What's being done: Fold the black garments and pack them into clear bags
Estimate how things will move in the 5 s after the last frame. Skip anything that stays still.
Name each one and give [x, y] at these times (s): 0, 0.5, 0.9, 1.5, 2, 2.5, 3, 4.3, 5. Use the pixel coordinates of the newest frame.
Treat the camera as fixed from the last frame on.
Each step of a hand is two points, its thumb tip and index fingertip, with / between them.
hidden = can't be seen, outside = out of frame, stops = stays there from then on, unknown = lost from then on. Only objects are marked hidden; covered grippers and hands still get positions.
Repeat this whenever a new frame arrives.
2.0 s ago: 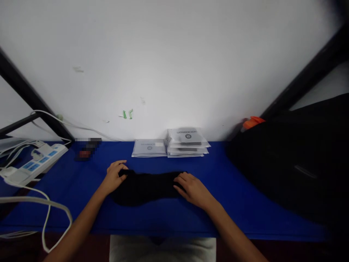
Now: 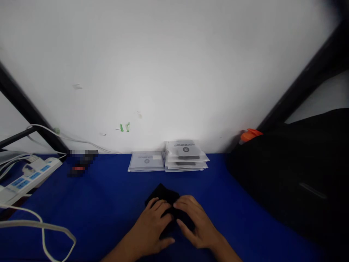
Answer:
black garment: [165, 200] [161, 223] [160, 230] [157, 242] [144, 230] hidden hidden hidden hidden
frosted zip bag with logo: [147, 162] [148, 162] [144, 177] [136, 185] [139, 202] [137, 207] [122, 214] [186, 227] [199, 213]
left hand: [177, 247]/[176, 221] [139, 171]/[141, 170] [133, 185]/[135, 188] [125, 200]/[137, 199] [125, 235]/[148, 207] [126, 237]/[146, 218] [118, 231]/[126, 232] [150, 205]/[154, 199] [162, 186]/[165, 174]
right hand: [178, 222]/[171, 205] [163, 260]/[158, 227] unknown

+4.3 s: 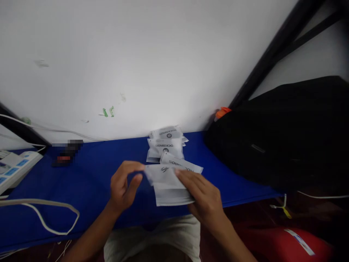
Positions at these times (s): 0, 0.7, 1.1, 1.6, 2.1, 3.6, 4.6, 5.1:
frosted zip bag with logo: [170, 185] [182, 177] [175, 155] [176, 153] [177, 153] [178, 147] stops
frosted zip bag with logo: [165, 149] [164, 153] [167, 168] [164, 166] hidden hidden hidden hidden
left hand: [140, 173]/[143, 169] [151, 163]/[153, 153] [165, 166]/[167, 163] [158, 168]/[157, 160] [168, 165]/[168, 162] [134, 157]/[133, 152] stops
right hand: [187, 191]/[173, 171] [199, 187]/[184, 170] [181, 166]/[174, 152] [175, 165]/[173, 150] [181, 161]/[173, 150] [148, 173]/[149, 151] [135, 182]/[133, 166] [135, 182]/[133, 166]

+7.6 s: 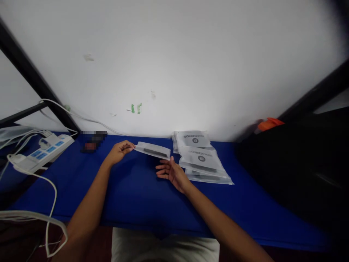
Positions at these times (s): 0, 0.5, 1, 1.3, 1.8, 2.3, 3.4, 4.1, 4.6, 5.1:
black garment: hidden hidden hidden hidden [158, 158] hidden [164, 192] [149, 185] [155, 187] [154, 188]
frosted zip bag with logo: [153, 151] [150, 151] [151, 152] [160, 152] [159, 152] [157, 151] [154, 145] stops
left hand: [134, 148]/[133, 148] [157, 168]/[159, 164] [157, 164]/[158, 165] [142, 151]/[142, 152] [145, 159]/[143, 157] [145, 153]/[146, 154] [168, 175]/[166, 156] [131, 181]/[129, 164] [131, 183]/[132, 172] [132, 188]/[140, 178]
right hand: [170, 155]/[160, 162] [161, 164]/[163, 170] [163, 163]/[166, 169] [173, 157]/[176, 164] [174, 156]/[177, 164] [151, 166]/[145, 160] [183, 190]/[171, 173] [173, 195]/[162, 179] [184, 198]/[175, 184] [180, 182]/[170, 174]

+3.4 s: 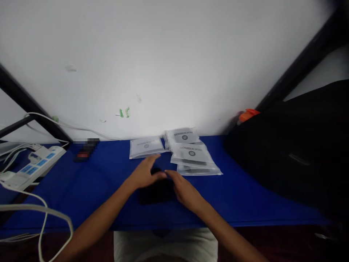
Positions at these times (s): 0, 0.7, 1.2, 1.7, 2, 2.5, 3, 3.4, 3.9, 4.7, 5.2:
black garment: [156, 189] [142, 185] [148, 186] [148, 187] [150, 185] [142, 176] [138, 176] [141, 177] [146, 195] [146, 211] [146, 211]
frosted zip bag with logo: [191, 154] [191, 154] [191, 154] [191, 154] [191, 154] [191, 154] [191, 154] [191, 154] [189, 154] [145, 176] [137, 176]
left hand: [161, 173]/[158, 155] [125, 184]/[122, 167] [126, 186]/[127, 175] [128, 191]/[134, 180] [124, 187]/[128, 182] [122, 166]/[120, 161] [115, 166]/[115, 159] [125, 198]/[123, 195] [142, 212]/[139, 184] [131, 188]/[134, 189] [153, 192]/[159, 193]
right hand: [177, 186]/[163, 171] [167, 192]/[156, 178] [178, 193]/[169, 181] [173, 179]/[163, 172] [166, 166]/[166, 166] [160, 161]/[155, 158] [156, 175]/[157, 168] [171, 190]/[167, 190] [195, 166]/[188, 154] [163, 184]/[158, 181] [162, 189]/[160, 191]

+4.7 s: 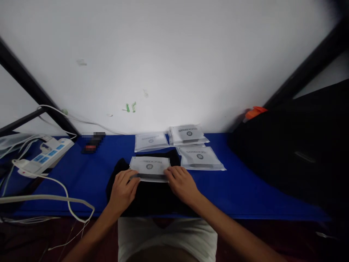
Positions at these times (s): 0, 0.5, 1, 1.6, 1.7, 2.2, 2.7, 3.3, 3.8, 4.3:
black garment: hidden hidden [153, 180] [156, 187] [156, 189] [159, 201] [169, 184] [154, 173] [145, 170] [152, 168]
frosted zip bag with logo: [150, 168] [143, 167] [153, 168] [154, 162] [153, 163] [154, 145] [149, 140] stops
left hand: [137, 179]/[140, 179] [158, 182]/[164, 183] [134, 184]/[134, 180] [144, 171]/[146, 171] [144, 176]/[151, 168] [138, 152]/[148, 143] [166, 193]/[169, 159] [134, 175]/[133, 166] [113, 164]/[115, 159] [136, 168]/[136, 168]
right hand: [167, 176]/[162, 173] [166, 180]/[164, 183] [182, 173]/[174, 174] [155, 180]/[145, 170] [153, 178]/[146, 171] [164, 200]/[157, 199] [172, 182]/[161, 179] [179, 176]/[170, 179] [188, 169]/[175, 167] [178, 158]/[180, 160]

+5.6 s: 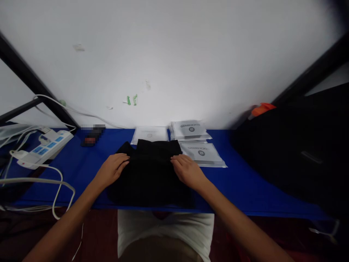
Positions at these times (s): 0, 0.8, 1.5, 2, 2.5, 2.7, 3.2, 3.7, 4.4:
black garment: [152, 162] [149, 179] [150, 179] [162, 192] stops
frosted zip bag with logo: [202, 154] [202, 154] [202, 154] [198, 153] [166, 158] [162, 166] [155, 164] [164, 166] [165, 161]
left hand: [128, 164]/[131, 162] [126, 172]/[125, 170] [127, 171]/[115, 164] [145, 195]/[145, 171] [150, 194]/[146, 168] [147, 187]/[135, 164] [176, 178]/[179, 178] [145, 181]/[146, 177] [153, 171]/[161, 162]
right hand: [175, 166]/[170, 165] [180, 170]/[175, 168] [180, 197]/[173, 183] [211, 163]/[202, 153] [179, 169]/[170, 157] [178, 178]/[169, 167] [184, 180]/[174, 178] [196, 177]/[193, 181] [164, 173]/[157, 166]

